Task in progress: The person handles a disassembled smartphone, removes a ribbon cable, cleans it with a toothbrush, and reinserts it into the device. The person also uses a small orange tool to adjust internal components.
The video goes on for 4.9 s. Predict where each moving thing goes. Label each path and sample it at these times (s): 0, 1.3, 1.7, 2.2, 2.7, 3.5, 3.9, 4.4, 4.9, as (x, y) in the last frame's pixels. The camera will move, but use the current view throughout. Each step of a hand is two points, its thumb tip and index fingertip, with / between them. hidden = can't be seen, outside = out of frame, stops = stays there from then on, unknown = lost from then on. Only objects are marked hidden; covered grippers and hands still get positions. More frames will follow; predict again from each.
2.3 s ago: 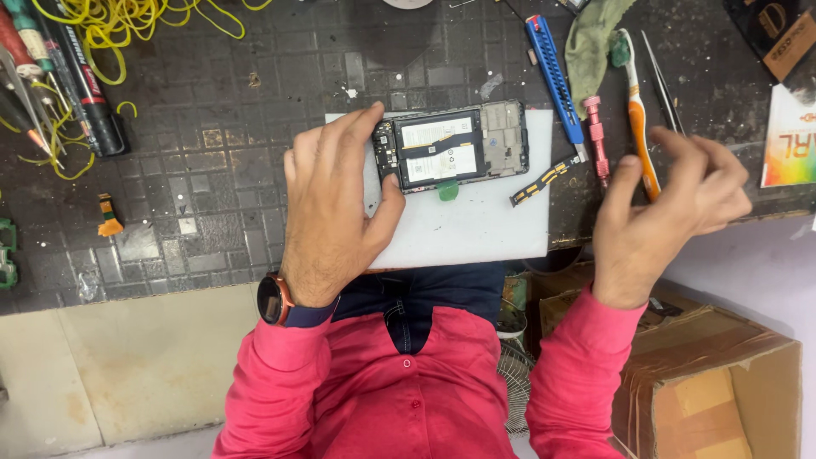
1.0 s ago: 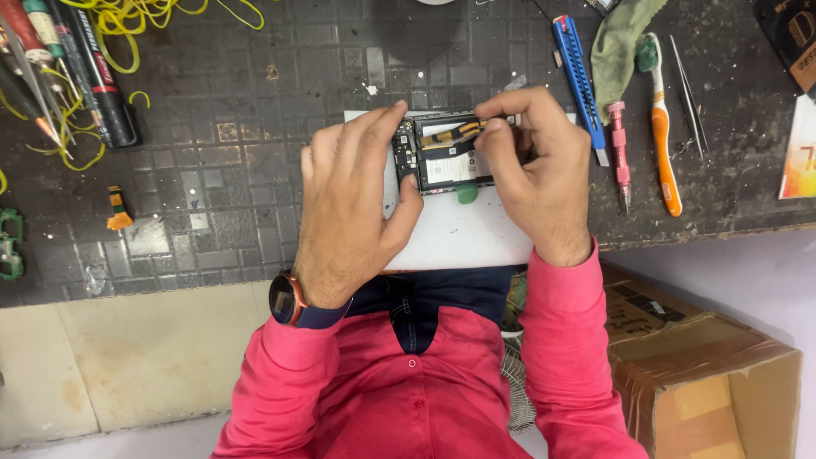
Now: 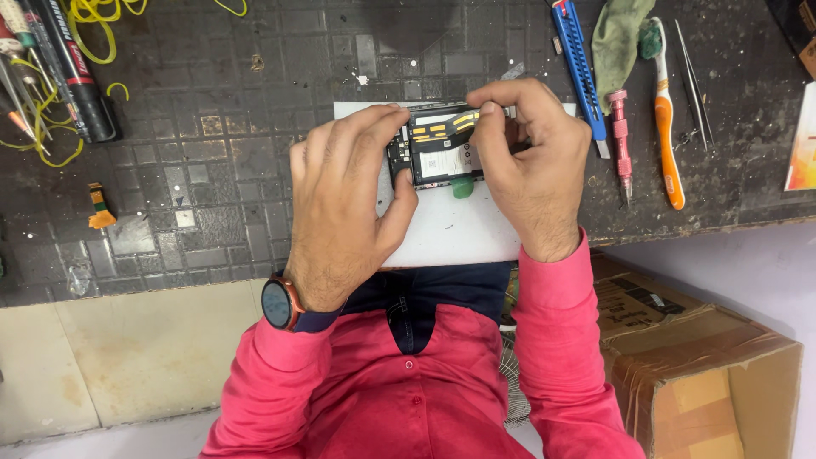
left hand: (402, 177)/(400, 110) (402, 174)/(404, 136) (403, 176)/(402, 132) (403, 176)/(396, 125) (400, 176)/(400, 134) (400, 174)/(404, 131) stops
right hand: (488, 104)/(476, 97) (488, 102)/(477, 99) (488, 103)/(477, 101) (488, 107)/(476, 103) (488, 104)/(476, 102) (679, 118)/(605, 97) (710, 121)/(622, 107) (702, 118)/(616, 110) (730, 154)/(637, 137)

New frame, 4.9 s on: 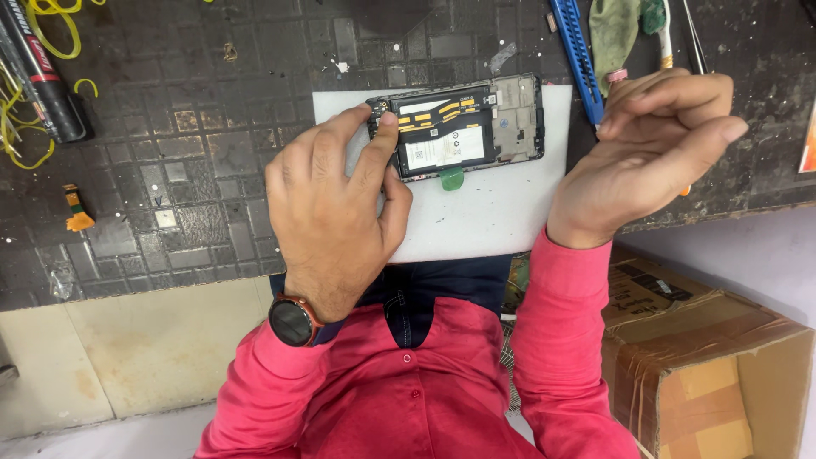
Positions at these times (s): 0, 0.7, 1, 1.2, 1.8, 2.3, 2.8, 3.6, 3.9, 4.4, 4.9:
disassembled smartphone: (455, 129) (463, 133) (471, 143) (480, 158) (481, 159) (473, 148) (465, 153) (451, 155) (431, 148) stops
black and yellow ribbon cable: (437, 115) (447, 122) (453, 157) (468, 176) (468, 175) (458, 169) (446, 163) (437, 166) (414, 157) (411, 152) (419, 150)
left hand: (385, 169)/(389, 116) (413, 184)/(356, 81) (412, 184)/(378, 136) (410, 187)/(384, 163) (410, 188)/(385, 167) (399, 176)/(372, 157) (394, 170)/(371, 164) (385, 169)/(362, 162) (363, 163)/(345, 151) (360, 158)/(346, 145) (364, 155)/(351, 131)
right hand: (741, 136)/(639, 118) (551, 107)/(546, 84) (565, 121)/(563, 107) (568, 131)/(565, 120) (569, 139)/(567, 121) (570, 124)/(566, 104) (559, 116)/(560, 92) (720, 173)/(725, 167) (734, 192)/(732, 187) (728, 179)/(731, 169) (705, 144)/(700, 142)

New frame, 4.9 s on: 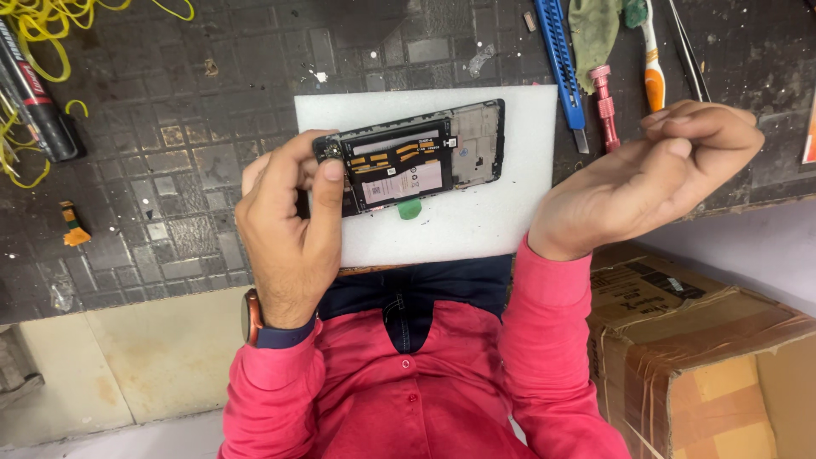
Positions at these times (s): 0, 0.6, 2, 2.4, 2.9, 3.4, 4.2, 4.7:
small metal phone component: hidden hidden (533, 113) (534, 117) (537, 122) (543, 127) (521, 130) (508, 132)
left hand: (338, 163)/(326, 140) (323, 160)/(319, 132) (323, 160)/(330, 128) (313, 162)/(329, 129) (309, 164)/(330, 133) (311, 166)/(330, 133) (330, 169)/(334, 132) (333, 168)/(333, 129)
right hand: (679, 136)/(675, 134) (538, 38)/(532, 16) (538, 125)/(546, 126) (544, 125)/(547, 124) (548, 130)/(552, 130) (555, 132)/(542, 113) (517, 130)/(528, 125) (516, 132)/(524, 133)

